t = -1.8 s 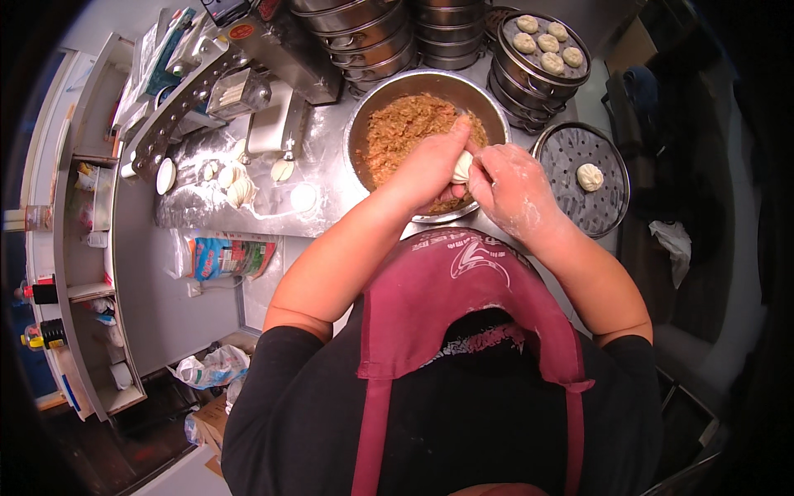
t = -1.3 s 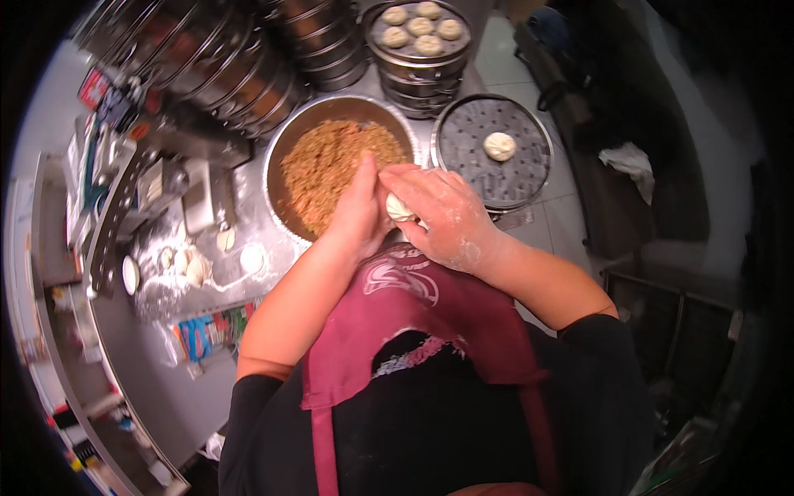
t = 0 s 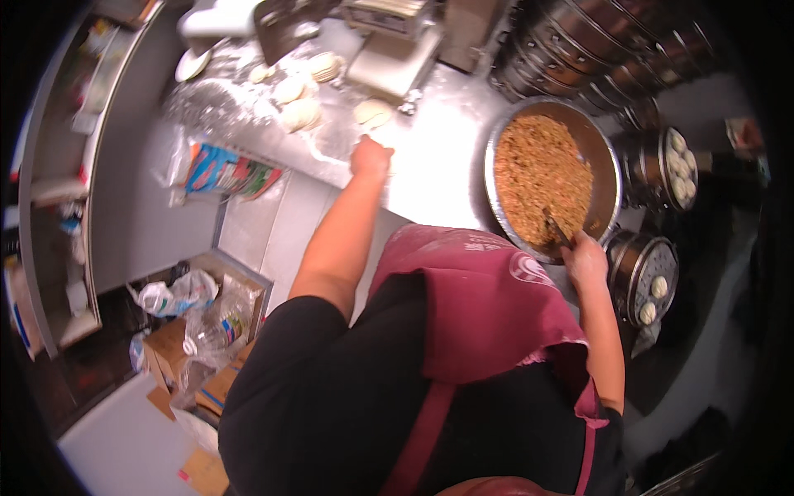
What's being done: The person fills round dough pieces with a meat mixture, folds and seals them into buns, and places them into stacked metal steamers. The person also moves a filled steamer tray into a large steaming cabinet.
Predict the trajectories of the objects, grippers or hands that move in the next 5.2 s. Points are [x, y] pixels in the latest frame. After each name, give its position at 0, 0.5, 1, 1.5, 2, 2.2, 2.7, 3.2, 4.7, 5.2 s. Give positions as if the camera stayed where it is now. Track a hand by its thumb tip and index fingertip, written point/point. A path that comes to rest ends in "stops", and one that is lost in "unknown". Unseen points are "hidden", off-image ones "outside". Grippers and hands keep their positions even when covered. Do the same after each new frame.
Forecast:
round dough wrapper / bun: [387, 159] [392, 161] [395, 152] [457, 138] [544, 142] [551, 145] [556, 186] [556, 210] [550, 206] [549, 185]
flat metal filling spatula: [558, 232] [550, 152] [514, 174] [527, 182] [566, 198] [550, 218] hidden hidden hidden hidden
left hand: [391, 153]/[368, 144] [388, 156]/[370, 163] [385, 148]/[391, 150] [447, 120]/[461, 123] [526, 122]/[538, 124] [535, 134]/[541, 126] [542, 182]/[552, 169] [540, 205]/[551, 187] [557, 197]/[571, 188] [552, 171]/[562, 158]
right hand: [567, 249]/[576, 246] [569, 179]/[563, 174] [524, 177]/[520, 177] [535, 192]/[528, 191] [575, 236]/[576, 218] [559, 232]/[562, 228] [558, 191]/[556, 192] [553, 204]/[553, 204] [565, 202]/[571, 203] [558, 185]/[561, 186]

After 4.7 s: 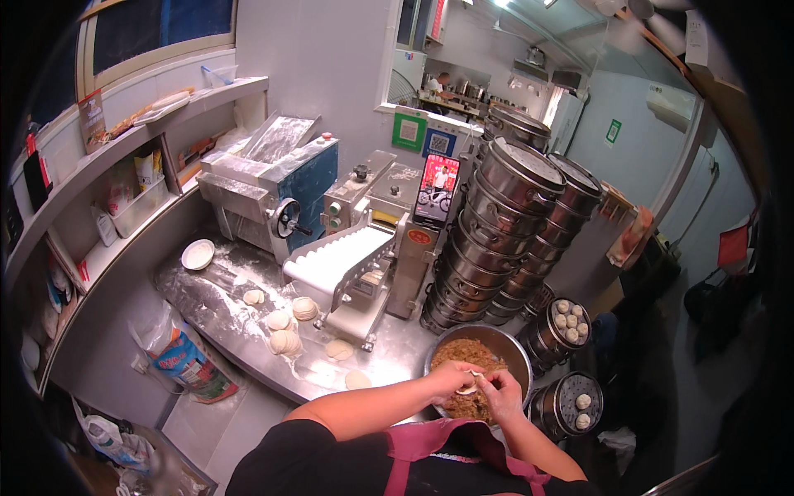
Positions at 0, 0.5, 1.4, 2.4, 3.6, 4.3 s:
round dough wrapper / bun: [468, 383] [463, 372] [459, 368] [454, 376] [500, 371] [537, 378]
left hand: [474, 381]/[485, 374] [467, 366]/[473, 357] [461, 360]/[469, 360] [460, 364]/[467, 366] [503, 345]/[511, 359] [532, 349]/[538, 374]
right hand: [481, 381]/[486, 381] [473, 373]/[476, 374] [469, 370]/[474, 369] [460, 373]/[464, 371] [510, 372]/[509, 366] [546, 382]/[548, 373]

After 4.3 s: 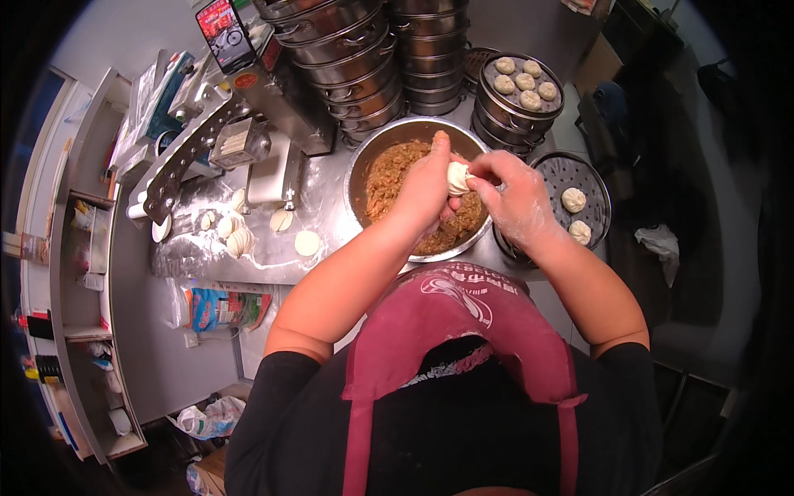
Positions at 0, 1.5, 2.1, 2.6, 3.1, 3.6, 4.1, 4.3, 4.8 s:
round dough wrapper / bun: [458, 179] [475, 183] [588, 203] [600, 208] stops
flat metal filling spatula: [437, 226] [437, 226] [437, 226] [437, 226] [437, 226] [439, 223] [456, 205] [419, 157] [402, 181]
left hand: [437, 135]/[469, 170] [464, 133]/[489, 174] [456, 149]/[483, 174] [334, 185]/[352, 191] [296, 244]/[290, 246] [315, 243]/[298, 246] stops
right hand: [477, 181]/[476, 166] [491, 189]/[495, 169] [573, 214]/[589, 177] [625, 205]/[628, 190] [481, 201]/[484, 206] [448, 226]/[466, 216] [457, 199]/[462, 201] [428, 165]/[432, 166] [404, 181]/[405, 186]

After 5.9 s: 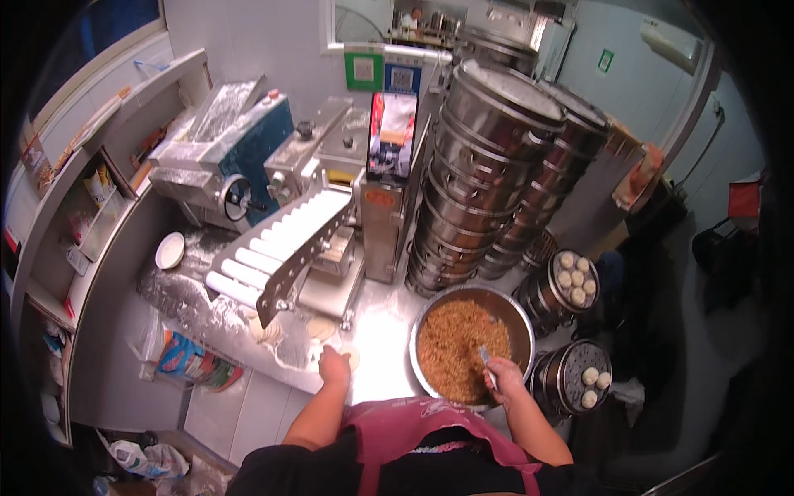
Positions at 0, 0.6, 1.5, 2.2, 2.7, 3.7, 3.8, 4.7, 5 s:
round dough wrapper / bun: [347, 358] [349, 358] [354, 355] [315, 330] [321, 331] [340, 335] [362, 339] [394, 325] [396, 336]
left hand: [348, 355]/[332, 352] [351, 352]/[335, 351] [354, 343]/[349, 351] [306, 328]/[309, 322] [317, 323]/[316, 317] [333, 322]/[344, 316] [355, 327]/[365, 321] [382, 320]/[395, 305] [381, 323]/[397, 317]

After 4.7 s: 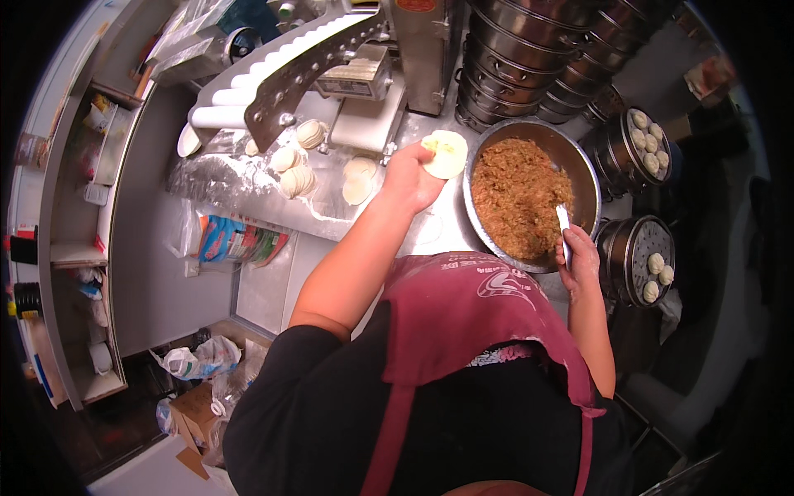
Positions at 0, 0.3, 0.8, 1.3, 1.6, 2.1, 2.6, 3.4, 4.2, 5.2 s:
round dough wrapper / bun: [444, 154] [442, 169] [552, 156] [504, 162] [507, 188] [519, 207] [514, 208] [514, 203] [516, 200] [561, 218]
flat metal filling spatula: [563, 224] [564, 213] [561, 176] [560, 237] hidden hidden hidden hidden hidden hidden
left hand: [429, 150]/[444, 134] [428, 155]/[448, 149] [532, 125]/[556, 133] [504, 152]/[509, 142] [509, 180]/[511, 168] [522, 207]/[530, 189] [515, 203]/[525, 183] [516, 203]/[523, 183] [523, 198]/[528, 182] [561, 202]/[569, 195]
right hand: [567, 230]/[563, 225] [568, 222]/[562, 216] [561, 208]/[567, 189] [564, 243]/[563, 240] [541, 206]/[543, 211] [539, 203]/[541, 202] [535, 199]/[535, 200] [527, 207]/[531, 206] [530, 208]/[534, 208] [575, 222]/[582, 216]

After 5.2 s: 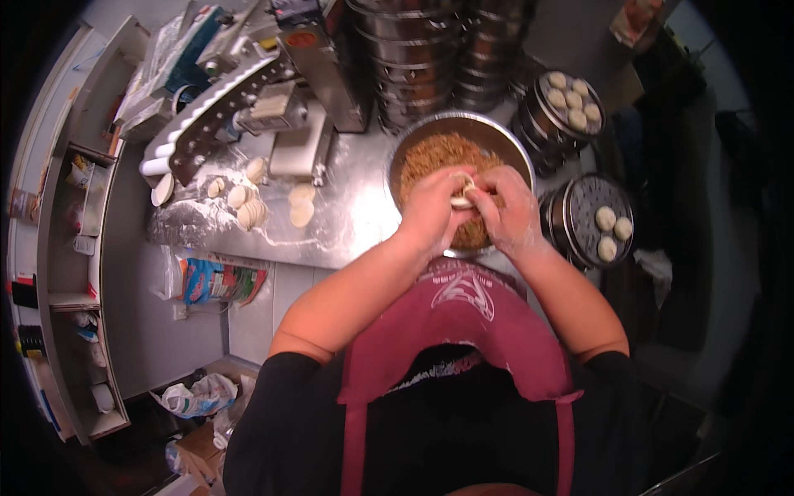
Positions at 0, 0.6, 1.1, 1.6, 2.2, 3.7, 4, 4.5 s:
round dough wrapper / bun: [463, 192] [527, 183] [528, 183] [530, 193] stops
left hand: [459, 176]/[472, 169] [520, 171]/[528, 162] [523, 177]/[526, 157] [530, 180]/[536, 166] [503, 151]/[535, 177] [525, 143]/[528, 185] [526, 144]/[526, 188] [531, 148]/[530, 192]
right hand: [476, 192]/[483, 184] [537, 187]/[538, 183] [542, 190]/[541, 177] [550, 194]/[545, 184] [546, 194]/[546, 184] [537, 192]/[541, 189] stops

